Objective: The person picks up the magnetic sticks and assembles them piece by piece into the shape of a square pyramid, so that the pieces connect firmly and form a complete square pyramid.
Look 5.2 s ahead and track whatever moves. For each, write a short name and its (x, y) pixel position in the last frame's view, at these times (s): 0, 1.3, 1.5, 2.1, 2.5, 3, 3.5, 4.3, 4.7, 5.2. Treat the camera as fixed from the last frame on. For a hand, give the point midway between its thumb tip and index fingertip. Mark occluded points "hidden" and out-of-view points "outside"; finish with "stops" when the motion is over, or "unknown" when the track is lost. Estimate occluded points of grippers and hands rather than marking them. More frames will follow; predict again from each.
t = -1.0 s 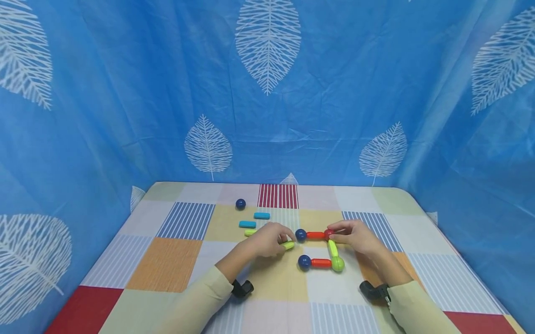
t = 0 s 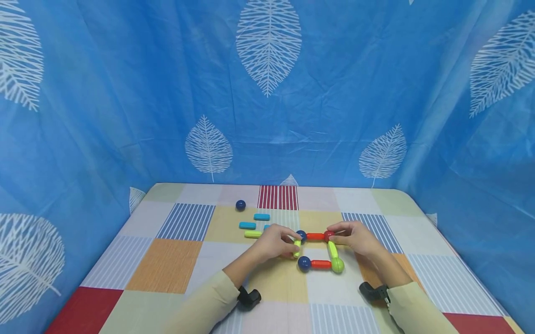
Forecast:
lime green magnetic stick: (253, 235) (253, 235) (253, 235) (256, 235) (258, 235) (258, 235) (260, 235) (280, 243) (291, 246) (303, 252)
left hand: (303, 248) (302, 247) (292, 241) (266, 232) (263, 234) (262, 237) (265, 238) (284, 247) (295, 250) (306, 254)

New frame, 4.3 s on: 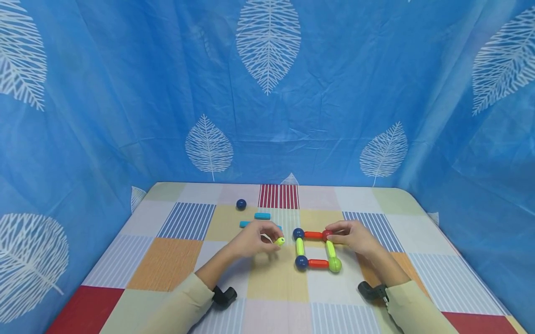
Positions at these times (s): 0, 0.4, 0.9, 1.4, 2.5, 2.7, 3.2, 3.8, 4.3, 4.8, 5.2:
lime green magnetic stick: (300, 247) (300, 247) hidden hidden (299, 251) (299, 255) stops
lime green magnetic stick: (279, 241) (290, 245) (302, 251) (304, 252) (309, 257) (313, 260) stops
left hand: (283, 246) (294, 249) (306, 253) (307, 255) (298, 238) (294, 246) (290, 250) (282, 242) (267, 232) (258, 226) (256, 225)
right hand: (328, 236) (328, 236) (328, 235) (328, 235) (334, 261) (334, 255) (331, 250) stops

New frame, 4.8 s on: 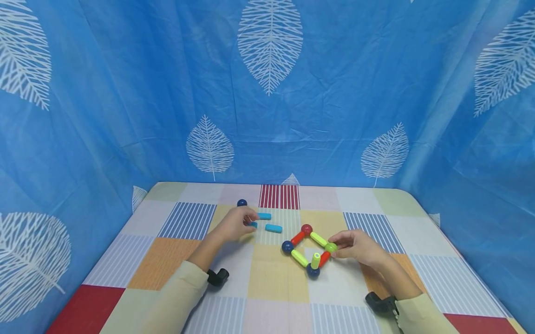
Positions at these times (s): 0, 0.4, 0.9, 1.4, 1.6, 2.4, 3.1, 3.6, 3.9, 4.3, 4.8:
lime green magnetic stick: (299, 258) (299, 258) (299, 258) (299, 258) (299, 258) (299, 258) (299, 258) (299, 258) (299, 258) (299, 258) (307, 269)
lime green magnetic stick: (316, 261) (316, 261) (316, 261) (316, 261) (316, 261) (316, 261) (316, 261) (316, 261) (316, 261) (316, 261) (327, 264)
light blue magnetic stick: (252, 224) (250, 224) (251, 225) (253, 223) (259, 223) (272, 225) (286, 233) (288, 235) (289, 237) (290, 237) (292, 254)
left hand: (259, 226) (257, 225) (255, 228) (259, 226) (263, 226) (276, 228) (291, 235) (292, 237) (294, 238) (292, 240) (290, 250)

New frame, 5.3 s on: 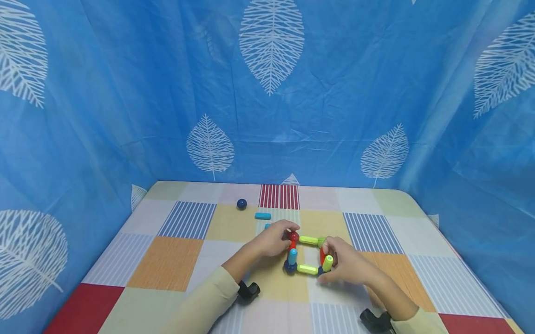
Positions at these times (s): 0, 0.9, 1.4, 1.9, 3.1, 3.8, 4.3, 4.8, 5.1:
lime green magnetic stick: (308, 270) (319, 260) stops
lime green magnetic stick: (328, 263) (330, 241) stops
light blue magnetic stick: (293, 256) (311, 262) stops
light blue magnetic stick: (267, 226) (267, 226) (267, 226) (277, 227) (277, 226) (284, 230) (285, 236) stops
left hand: (297, 238) (289, 250) (281, 229) (283, 230) (284, 229) (288, 233) (289, 238) (290, 241) (289, 243)
right hand: (325, 269) (329, 253) stops

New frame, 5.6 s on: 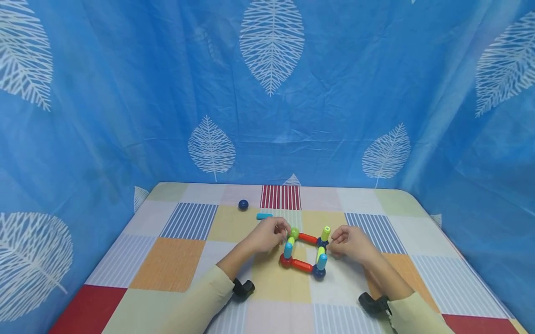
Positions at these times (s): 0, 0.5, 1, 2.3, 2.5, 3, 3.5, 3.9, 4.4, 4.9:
magnetic stick and ball frame: (305, 252) (304, 251) (297, 246) stops
lime green magnetic stick: (321, 252) (318, 250) (307, 238) stops
lime green magnetic stick: (325, 234) (320, 230) (299, 218) stops
light blue magnetic stick: (322, 263) (324, 257) (320, 239) stops
light blue magnetic stick: (288, 250) (289, 253) (297, 257) stops
left hand: (289, 237) (292, 234) (281, 244) (277, 235) (275, 227) (274, 217) (274, 218) (273, 217) (275, 218) (277, 223)
right hand: (333, 250) (323, 270) (321, 253) stops

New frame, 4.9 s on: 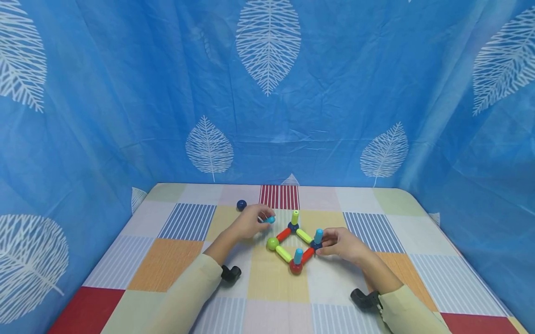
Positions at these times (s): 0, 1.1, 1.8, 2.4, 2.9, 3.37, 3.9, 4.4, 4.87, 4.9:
magnetic stick and ball frame: (295, 246) (295, 245) (292, 244) (286, 238) (279, 227) stops
lime green magnetic stick: (304, 236) (304, 236) (297, 232) (288, 225) (279, 214) stops
lime green magnetic stick: (295, 217) (295, 217) (286, 216) (276, 213) (266, 204) stops
light blue magnetic stick: (318, 236) (318, 236) (313, 227) (304, 217) (294, 205) stops
light blue magnetic stick: (298, 256) (298, 256) (303, 253) (302, 242) (296, 227) (295, 228) (295, 227) (288, 223) stops
light blue magnetic stick: (270, 220) (273, 232) (273, 239) (270, 238) (266, 227) (265, 227) (265, 225) (269, 220) stops
left hand: (275, 223) (277, 234) (272, 247) (270, 249) (267, 240) (266, 237) (269, 230) (272, 222) stops
right hand: (317, 249) (317, 248) (318, 241) (303, 254) (296, 241) (296, 242) (297, 231) (290, 225) stops

